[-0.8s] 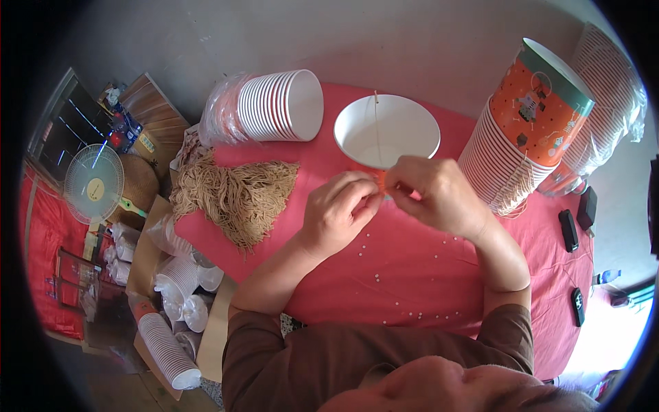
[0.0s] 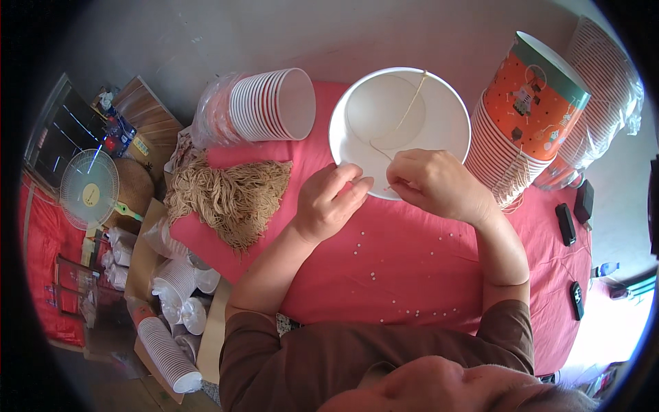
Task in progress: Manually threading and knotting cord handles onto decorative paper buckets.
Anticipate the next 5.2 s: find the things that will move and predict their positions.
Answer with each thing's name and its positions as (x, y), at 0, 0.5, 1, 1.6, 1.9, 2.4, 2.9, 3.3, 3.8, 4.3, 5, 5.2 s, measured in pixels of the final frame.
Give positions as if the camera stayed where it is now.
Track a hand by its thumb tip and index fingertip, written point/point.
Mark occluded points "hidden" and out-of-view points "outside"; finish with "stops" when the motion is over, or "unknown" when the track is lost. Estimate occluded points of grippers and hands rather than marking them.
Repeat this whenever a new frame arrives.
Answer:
orange paper bucket with white interior: (399, 132) (404, 136) (400, 142) (404, 146) stops
tan cord handle: (395, 130) (400, 139) (398, 144) (410, 139) (410, 142) (386, 175) (389, 164) (391, 153) (387, 156) (389, 161) (385, 163) (383, 166)
left hand: (360, 191)/(370, 180) (363, 191)/(370, 185) (366, 189)/(370, 172) (373, 189)/(369, 179) (370, 187)/(367, 182) (315, 138)/(320, 138) (380, 156)/(384, 156) (374, 154)/(379, 156) (373, 155)/(380, 156) (374, 159)/(379, 159) (382, 169)/(383, 164) (383, 173)/(381, 168)
right hand: (399, 186)/(401, 181) (396, 194)/(399, 188) (392, 203)/(390, 192) (387, 198)/(387, 185) (383, 196)/(387, 185) (415, 157)/(413, 155) (405, 161)/(405, 154) (407, 144)/(408, 137) (402, 158)/(406, 151) (402, 161)/(405, 156) (395, 167)/(397, 161) (394, 167)/(395, 164)

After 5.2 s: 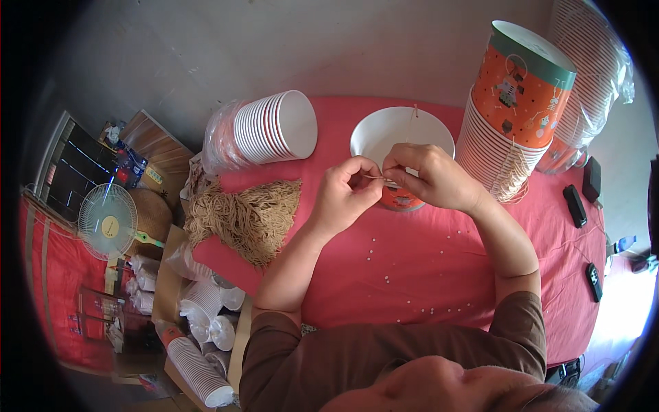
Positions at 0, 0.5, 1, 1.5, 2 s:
tan cord handle: (381, 176) (386, 173) (386, 173) (382, 172) (393, 157)
left hand: (382, 183)/(380, 179) (379, 179)/(379, 174) (379, 181)/(379, 179) (369, 176)/(371, 173) (368, 171)/(370, 173)
right hand: (391, 176)/(392, 173) (390, 175)/(393, 180) (385, 178)/(400, 188) (387, 184)/(383, 168) (387, 179)/(384, 172)

